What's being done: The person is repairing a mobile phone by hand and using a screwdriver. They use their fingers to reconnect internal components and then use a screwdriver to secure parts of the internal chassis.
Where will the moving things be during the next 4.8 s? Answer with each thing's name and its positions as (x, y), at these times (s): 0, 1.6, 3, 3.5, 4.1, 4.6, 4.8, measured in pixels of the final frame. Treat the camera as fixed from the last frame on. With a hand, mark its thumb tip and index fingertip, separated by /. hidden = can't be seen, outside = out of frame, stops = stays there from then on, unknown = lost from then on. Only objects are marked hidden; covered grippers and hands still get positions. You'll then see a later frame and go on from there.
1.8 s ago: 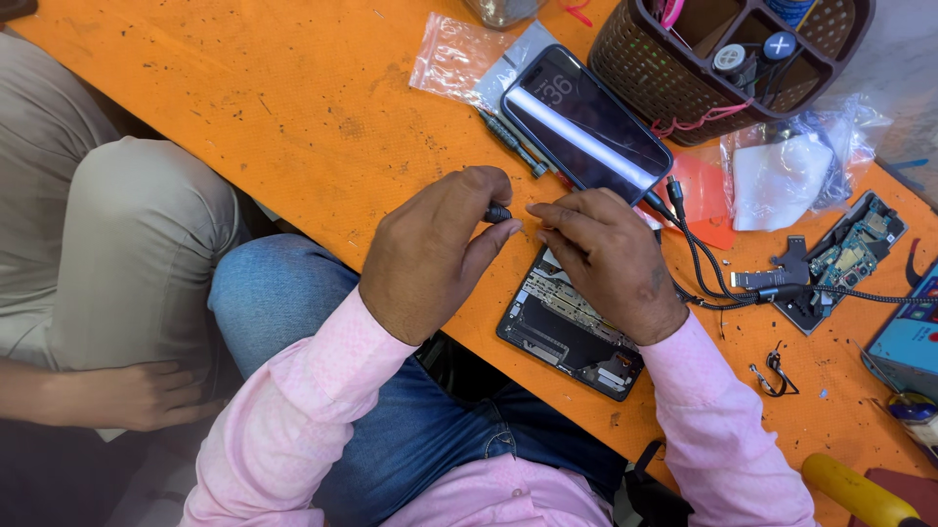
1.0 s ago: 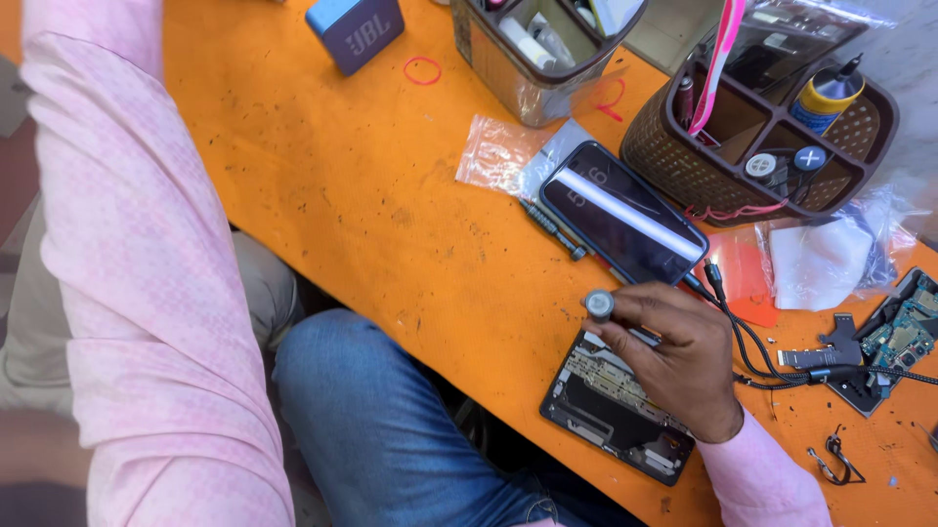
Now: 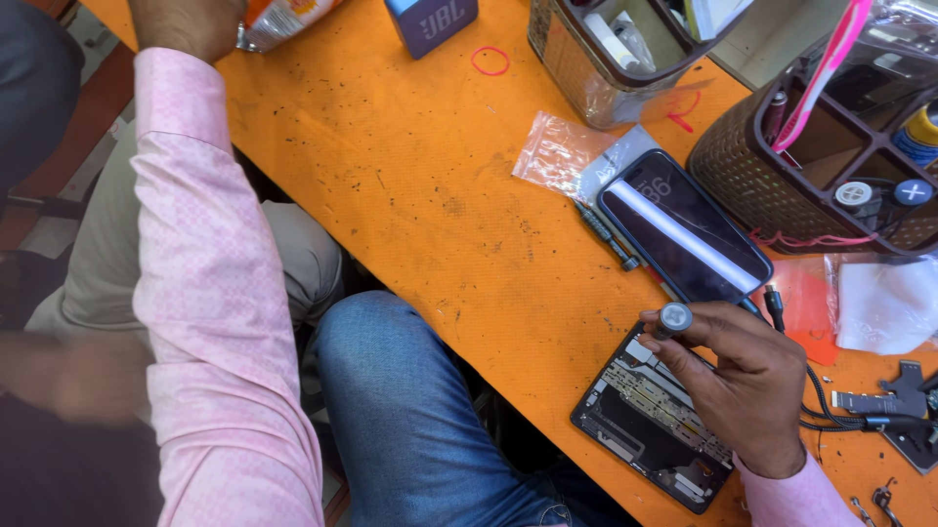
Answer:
dark precision screwdriver with round cap: (673, 321) (657, 317) (681, 294) (682, 298) (681, 294) (687, 311) (684, 342)
left hand: (166, 59)/(158, 37) (268, 40)/(258, 20) outside outside outside outside/(469, 511) (416, 493)/(422, 453)
right hand: (654, 342)/(658, 318) (648, 333)/(659, 308) (654, 320)/(665, 300) (660, 327)/(670, 303) (657, 332)/(661, 309) (646, 346)/(647, 327) (637, 372)/(637, 351)

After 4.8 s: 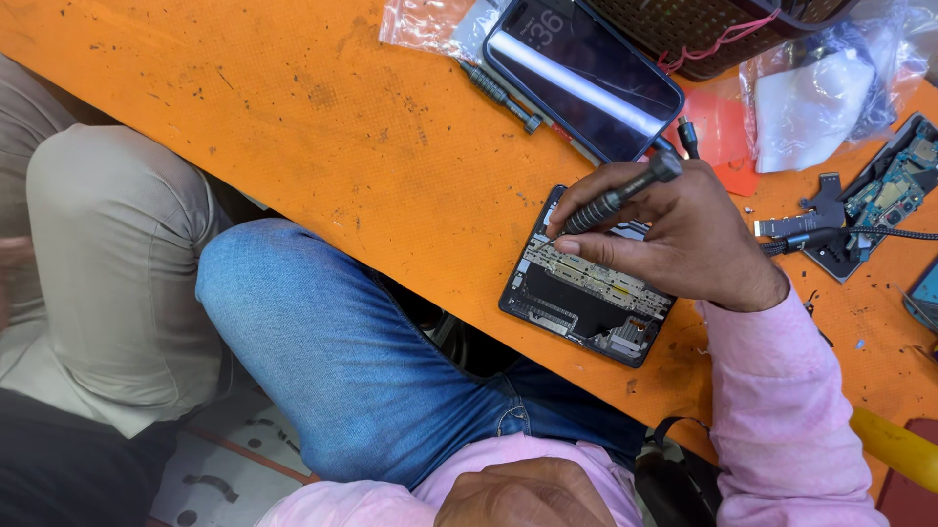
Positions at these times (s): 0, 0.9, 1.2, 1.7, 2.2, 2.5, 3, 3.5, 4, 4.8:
dark precision screwdriver with round cap: (613, 199) (610, 187) (620, 175) (605, 179) (615, 181) (579, 193) (534, 182) (528, 205) hidden hidden
left hand: (333, 425)/(335, 382) (38, 274)/(37, 233) (123, 273)/(146, 237) (411, 243)/(385, 182) (420, 210)/(400, 199) (522, 212)/(512, 107) (545, 210)/(554, 138) (533, 228)/(551, 152) (551, 263)/(589, 197) (573, 280)/(602, 249)
right hand: (566, 245)/(564, 222) (571, 233)/(575, 227) (580, 219)/(582, 214) (568, 224)/(580, 219) (574, 226)/(570, 221) (554, 244)/(565, 215) (568, 253)/(583, 210) (578, 285)/(605, 247) (579, 287)/(594, 248) (586, 269)/(588, 239)

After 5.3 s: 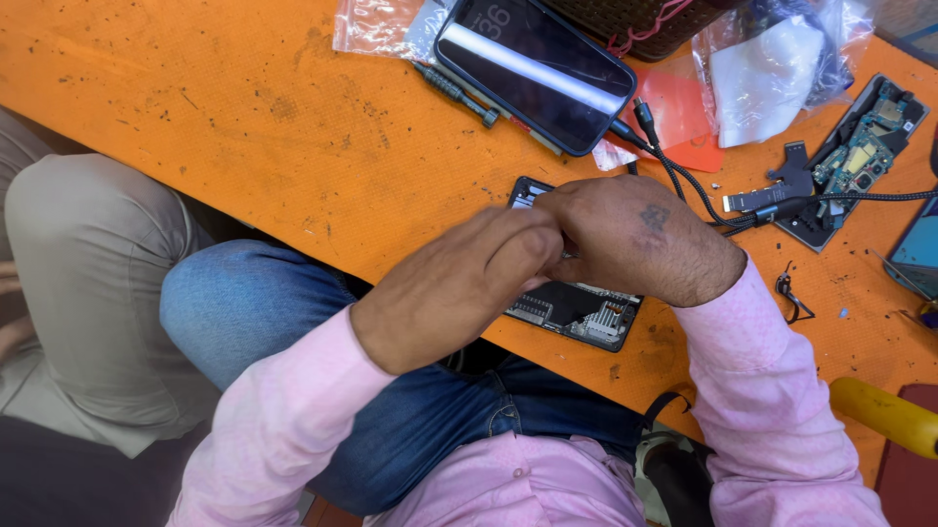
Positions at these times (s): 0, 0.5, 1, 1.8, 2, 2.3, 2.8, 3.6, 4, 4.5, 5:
dark precision screwdriver with round cap: hidden hidden hidden hidden (495, 241) (464, 228) (411, 208) (473, 236) (432, 192) (422, 193) (406, 188)
left hand: (534, 279)/(545, 248) (519, 280)/(535, 237) (522, 282)/(542, 232) (516, 273)/(525, 216) (516, 258)/(505, 206) (498, 237)/(465, 190) (457, 210)/(401, 167) (494, 244)/(472, 196) (465, 197)/(427, 149) (461, 196)/(418, 149) (448, 191)/(397, 144)
right hand: (544, 279)/(553, 238) (557, 270)/(568, 230) (562, 259)/(571, 231) (550, 258)/(549, 226) (547, 260)/(540, 229) (517, 255)/(513, 229) (500, 210)/(477, 186) (537, 236)/(537, 214) (522, 215)/(510, 185) (521, 218)/(507, 198) (514, 221)/(482, 194)

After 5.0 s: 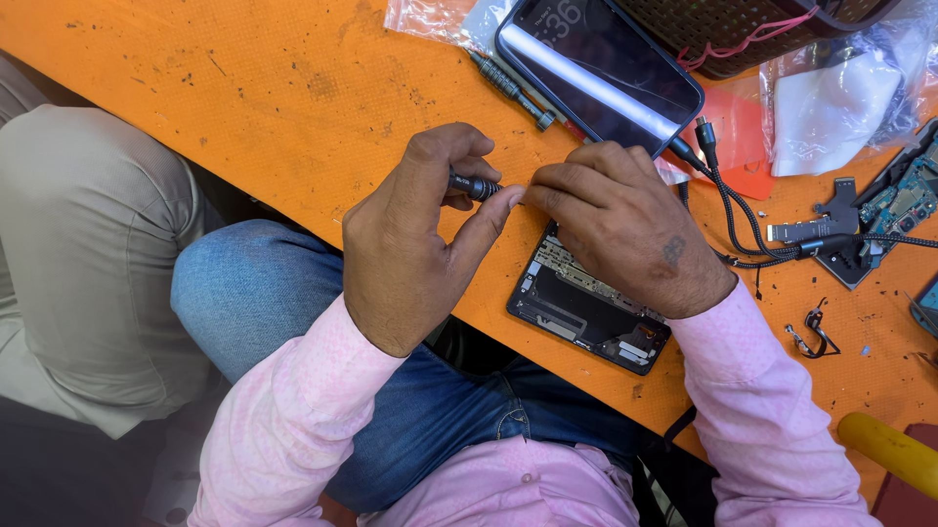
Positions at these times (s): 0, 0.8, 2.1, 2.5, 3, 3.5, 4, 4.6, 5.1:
dark precision screwdriver with round cap: (472, 186) (463, 188) (550, 253) (556, 261) (535, 235) (525, 227) (518, 222) (568, 257) hidden
left hand: (514, 193)/(472, 138) (487, 238)/(474, 232) (565, 271)/(575, 187) (572, 281)/(584, 208) (565, 253)/(548, 180) (558, 247)/(534, 171) (555, 243)/(524, 166) (584, 275)/(590, 210) (578, 280)/(601, 224)
right hand: (563, 227)/(534, 196) (563, 223)/(546, 199) (594, 283)/(611, 258) (591, 284)/(597, 260) (591, 291)/(577, 267) (578, 281)/(583, 272) (576, 285)/(586, 261) (678, 221)/(694, 218) (705, 199)/(715, 201)

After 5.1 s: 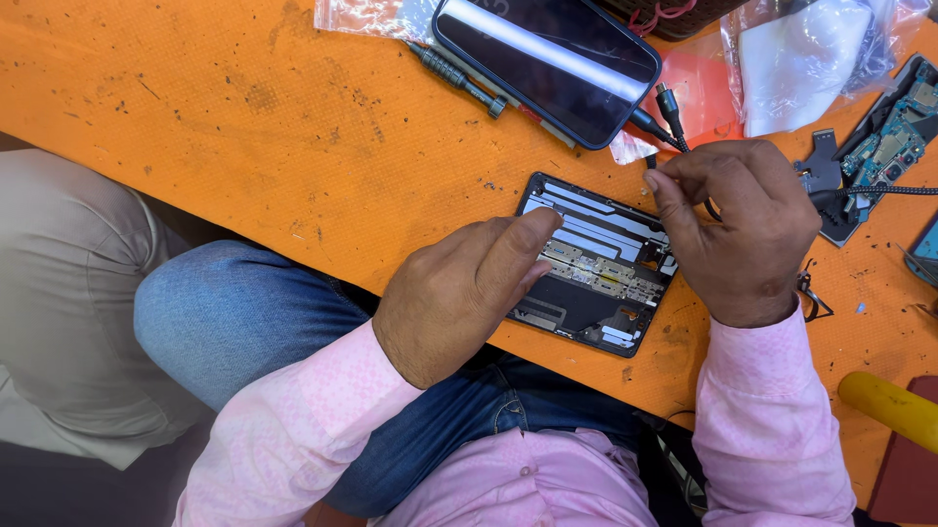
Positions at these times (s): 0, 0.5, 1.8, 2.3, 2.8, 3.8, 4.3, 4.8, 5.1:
dark precision screwdriver with round cap: hidden hidden hidden hidden (524, 257) (395, 194) (396, 196) (493, 244) (498, 248)
left hand: (539, 273)/(554, 214) (551, 307)/(571, 273) (549, 291)/(574, 252) (552, 289)/(579, 249) (537, 271)/(537, 221) (450, 198)/(379, 156) (451, 201)/(383, 156) (520, 257)/(497, 203) (522, 258)/(504, 207)
right hand: (666, 170)/(676, 172) (687, 208)/(675, 212) (691, 184)/(686, 192) (587, 179)/(608, 167) (576, 213)/(578, 195) (494, 202)/(480, 181) (504, 191)/(484, 170) (580, 250)/(579, 227) (573, 270)/(580, 243)

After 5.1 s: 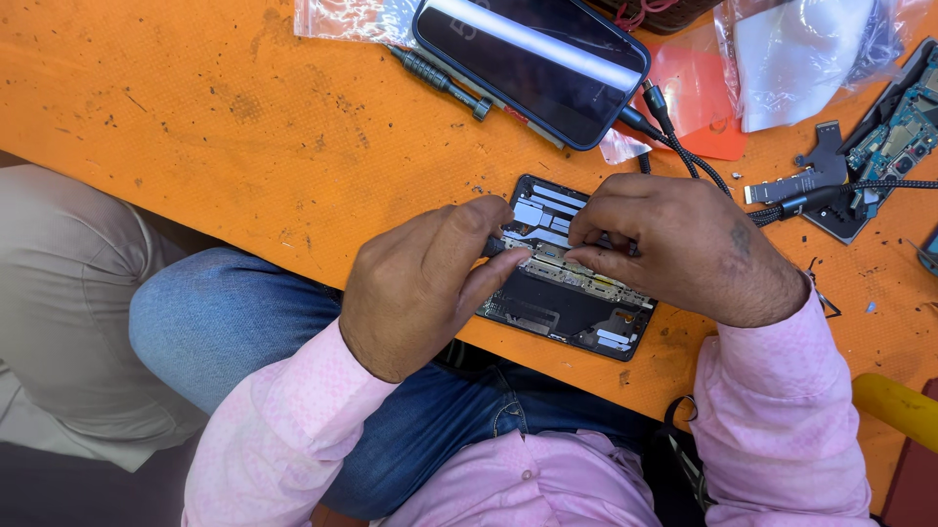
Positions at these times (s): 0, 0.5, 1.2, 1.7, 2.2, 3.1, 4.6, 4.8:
dark precision screwdriver with round cap: (494, 246) (492, 247) hidden hidden hidden hidden (383, 200) (434, 223)
left hand: (519, 256)/(499, 204) (511, 260)/(504, 213) (509, 271)/(515, 248) (520, 285)/(528, 248) (522, 280)/(525, 229) (515, 260)/(508, 214) (441, 205)/(371, 167) (477, 233)/(428, 184)
right hand: (574, 266)/(580, 239) (577, 271)/(584, 241) (575, 267)/(584, 239) (577, 265)/(583, 237) (574, 269)/(580, 243) (535, 269)/(535, 237) (490, 206)/(479, 181) (536, 213)/(536, 190)

